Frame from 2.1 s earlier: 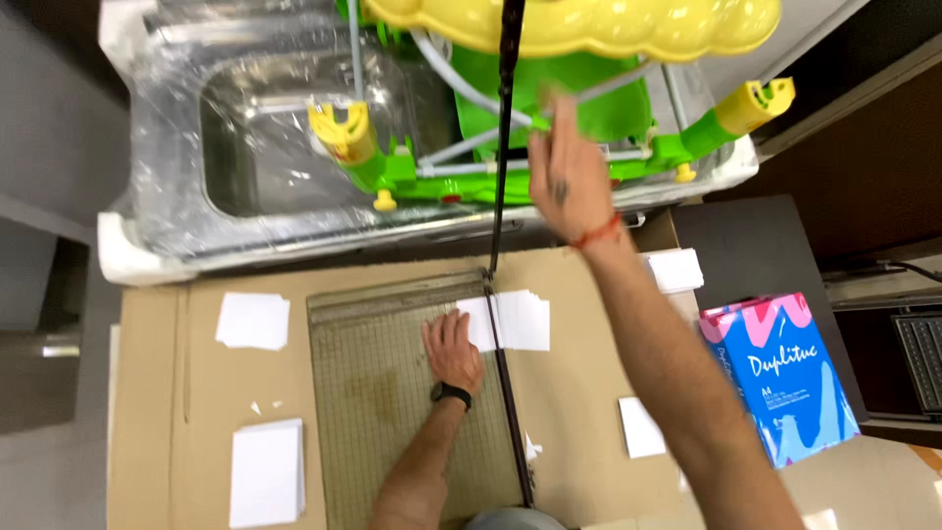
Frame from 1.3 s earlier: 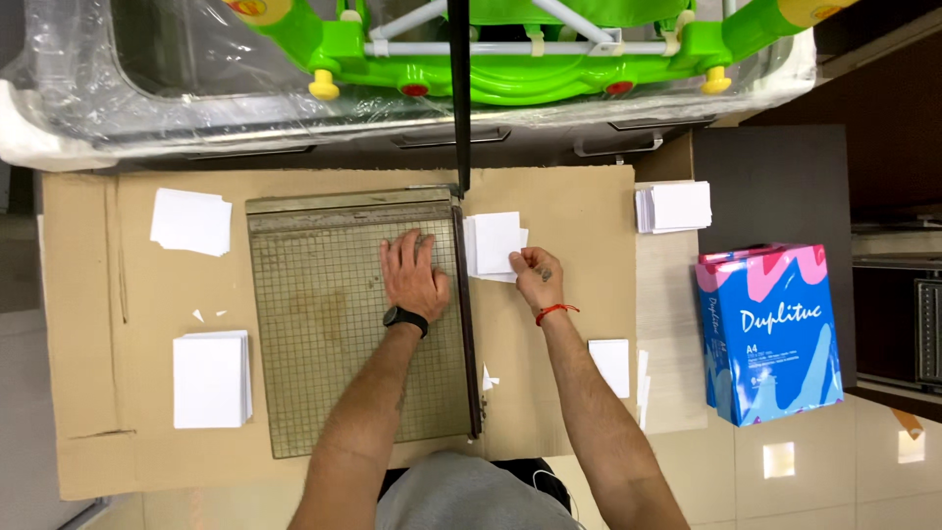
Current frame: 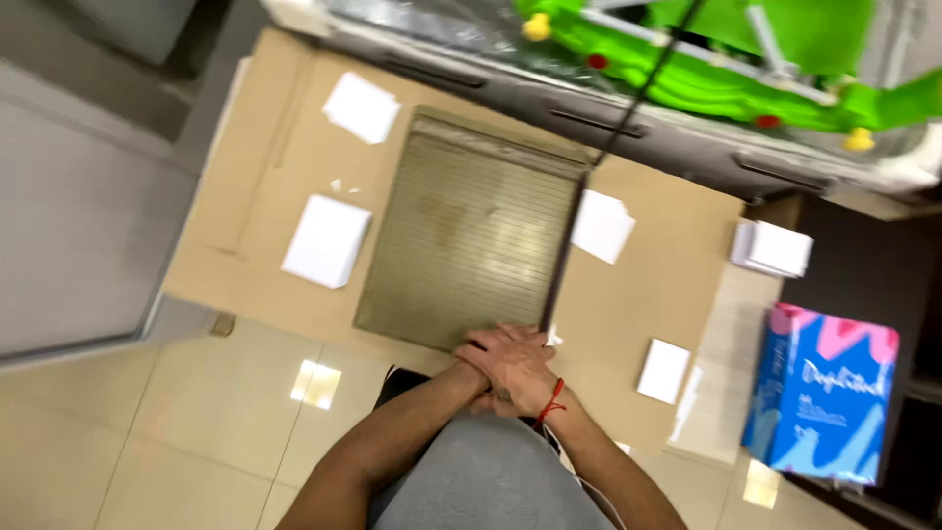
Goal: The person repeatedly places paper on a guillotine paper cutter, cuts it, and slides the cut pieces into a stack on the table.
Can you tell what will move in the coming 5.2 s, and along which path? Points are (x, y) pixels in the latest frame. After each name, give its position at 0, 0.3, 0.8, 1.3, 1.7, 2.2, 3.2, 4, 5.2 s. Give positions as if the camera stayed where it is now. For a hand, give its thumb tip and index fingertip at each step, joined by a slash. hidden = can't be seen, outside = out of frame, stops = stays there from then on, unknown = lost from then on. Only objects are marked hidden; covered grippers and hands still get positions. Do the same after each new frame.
left hand: (496, 335)/(500, 336) (419, 329)/(424, 323) (308, 284)/(289, 257) (312, 282)/(294, 243) (311, 277)/(290, 239) (311, 273)/(293, 240) (310, 277)/(288, 240) (308, 275)/(287, 241) (297, 282)/(289, 240)
right hand: (462, 416)/(460, 356) (438, 378)/(452, 346) (362, 312)/(364, 294) (335, 286)/(334, 257) (334, 284)/(336, 253) (331, 286)/(334, 254) (318, 270)/(320, 244) (326, 268)/(326, 240) (336, 260)/(335, 253)

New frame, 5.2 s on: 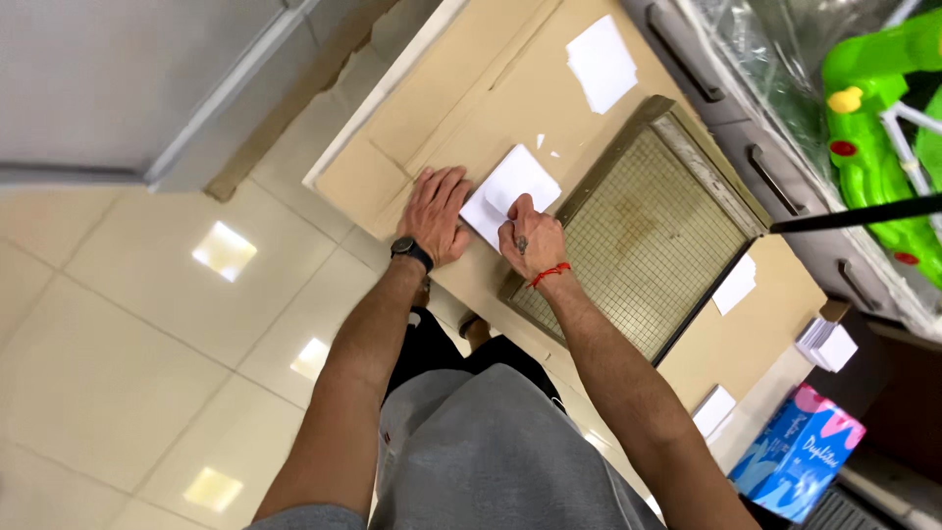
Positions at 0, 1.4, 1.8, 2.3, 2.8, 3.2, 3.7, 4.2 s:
white paper sheets: (511, 188) (596, 293) (598, 290) (611, 308) (608, 306) (641, 327) (706, 268) (721, 272)
left hand: (460, 231)/(471, 183) (582, 285)/(587, 284) (579, 285)/(583, 281) (598, 296)/(591, 297) (601, 299)/(579, 281) (640, 325)/(617, 316) (699, 272)/(707, 244) (713, 274)/(723, 245)
right hand: (511, 225)/(514, 217) (610, 308)/(613, 299) (613, 307)/(617, 299) (630, 325)/(627, 321) (675, 334)/(666, 333) (652, 343)/(646, 344) (709, 287)/(705, 289) (726, 291)/(721, 290)

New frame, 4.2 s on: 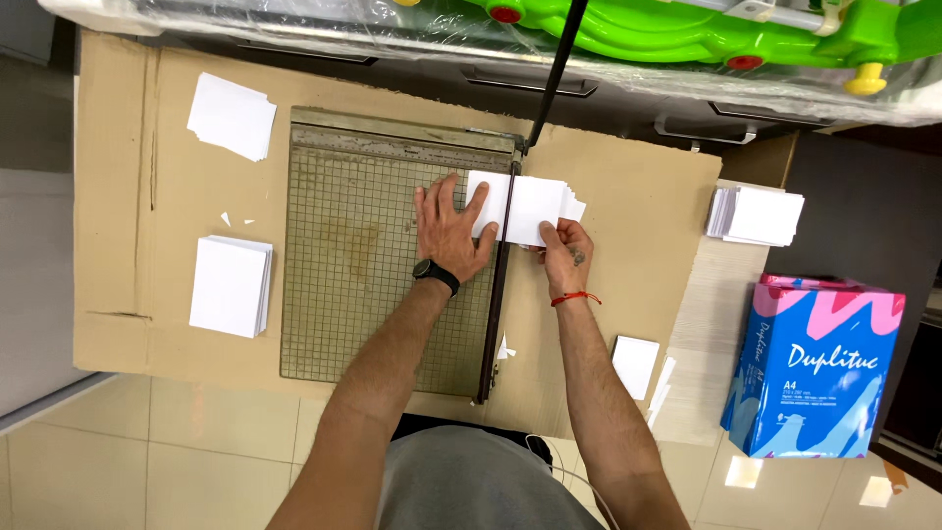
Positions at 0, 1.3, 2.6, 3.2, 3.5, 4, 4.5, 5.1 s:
black paper cutter blade arm: (556, 71) (556, 71) outside (518, 240) (493, 360) (523, 293) (519, 282) (575, 314)
white paper sheets: (515, 209) (518, 210) (520, 218) (526, 228) stops
left hand: (494, 221)/(484, 184) (499, 224)/(493, 185) (511, 228)/(509, 179) (500, 232)/(503, 187) (498, 232)/(503, 189) (504, 232)/(507, 189) (500, 237)/(506, 194) (504, 230)/(508, 184)
right hand: (542, 223)/(543, 223) (545, 222)/(545, 226) outside (445, 322)/(541, 317) (455, 508)/outside (485, 454)/(507, 416) (482, 425)/(504, 397) (589, 453)/(658, 473)

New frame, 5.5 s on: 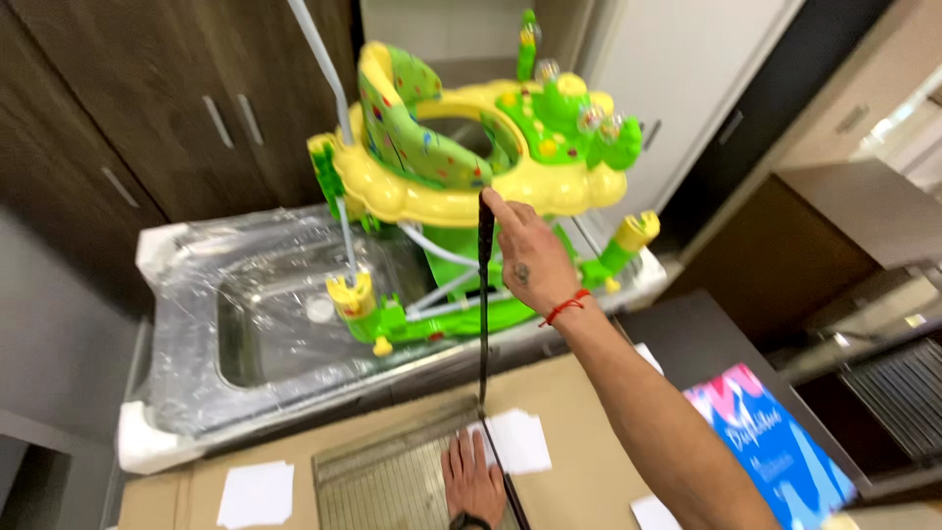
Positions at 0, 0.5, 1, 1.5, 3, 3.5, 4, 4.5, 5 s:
black paper cutter blade arm: (484, 302) (478, 341) stops
white paper sheets: (500, 443) (479, 449) (486, 445) (525, 433) hidden hidden hidden hidden hidden
stack of cut white paper pieces: (523, 442) (523, 442) (523, 442) (523, 442) outside outside stops
left hand: (497, 460)/(476, 423) (460, 468)/(453, 439) (471, 463)/(460, 438) (498, 438)/(472, 428) outside outside outside outside outside
right hand: (506, 235)/(484, 193) (482, 258)/(484, 209) (498, 463)/(499, 464) (551, 465)/(562, 462) outside outside outside outside outside

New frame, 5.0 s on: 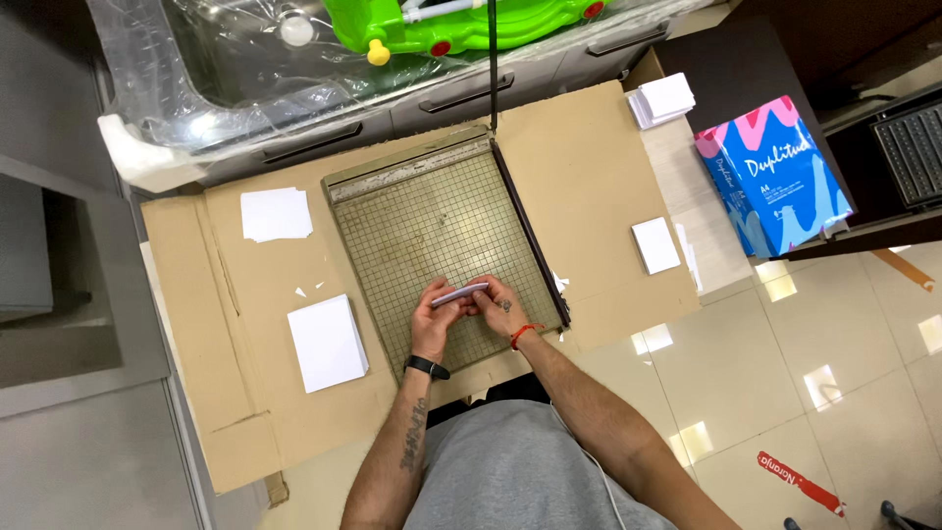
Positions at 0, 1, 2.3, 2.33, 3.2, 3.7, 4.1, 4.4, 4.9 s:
stack of cut white paper pieces: (459, 294) (487, 305) (657, 248) stops
left hand: (457, 299)/(452, 287) (471, 307)/(470, 302) (630, 231)/(631, 214) (625, 227)/(627, 210) (500, 315)/(498, 308) (560, 284)/(559, 269) (571, 283)/(569, 283) (578, 275)/(572, 255) (517, 301)/(514, 301)
right hand: (473, 290)/(465, 283) (504, 311)/(508, 310) (652, 266)/(650, 284) (645, 270)/(644, 285) (534, 269)/(533, 269) (555, 282)/(554, 286) (560, 287)/(555, 296) (562, 255)/(566, 268) (566, 263)/(572, 283)

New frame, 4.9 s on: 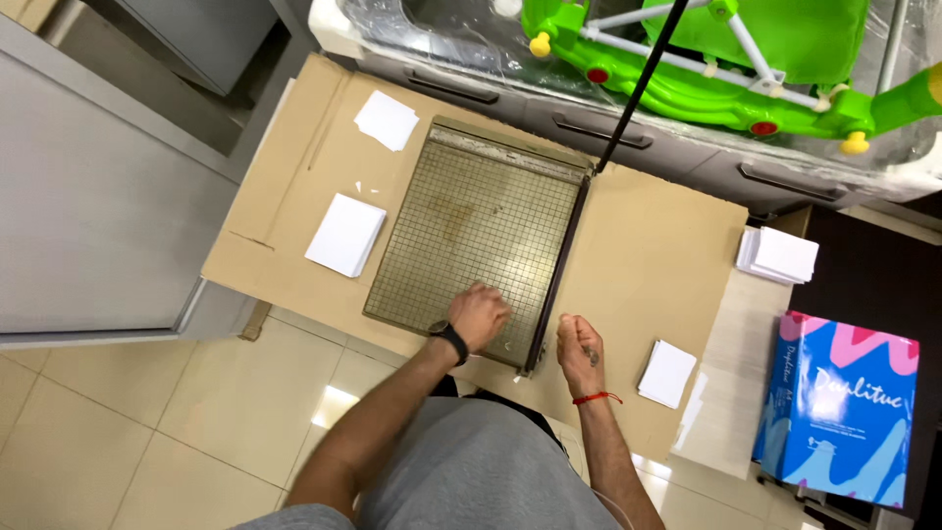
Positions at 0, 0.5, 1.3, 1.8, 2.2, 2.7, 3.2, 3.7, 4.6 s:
tiny white paper scraps: hidden hidden (511, 311) (423, 227) (368, 173) stops
left hand: (507, 319)/(505, 319) (516, 355)/(509, 349) (508, 313)/(513, 306) (385, 220)/(388, 229) (361, 176)/(368, 176) (322, 198)/(334, 195) (304, 258)/(314, 250) (317, 268)/(321, 255) (327, 267)/(325, 247)
right hand: (564, 316)/(555, 336) (547, 329)/(544, 324) (509, 314)/(506, 298) (393, 249)/(407, 236) (376, 277)/(380, 273) (347, 279)/(350, 277) (331, 277)/(343, 258) (341, 258)/(347, 245) (329, 261)/(346, 242)

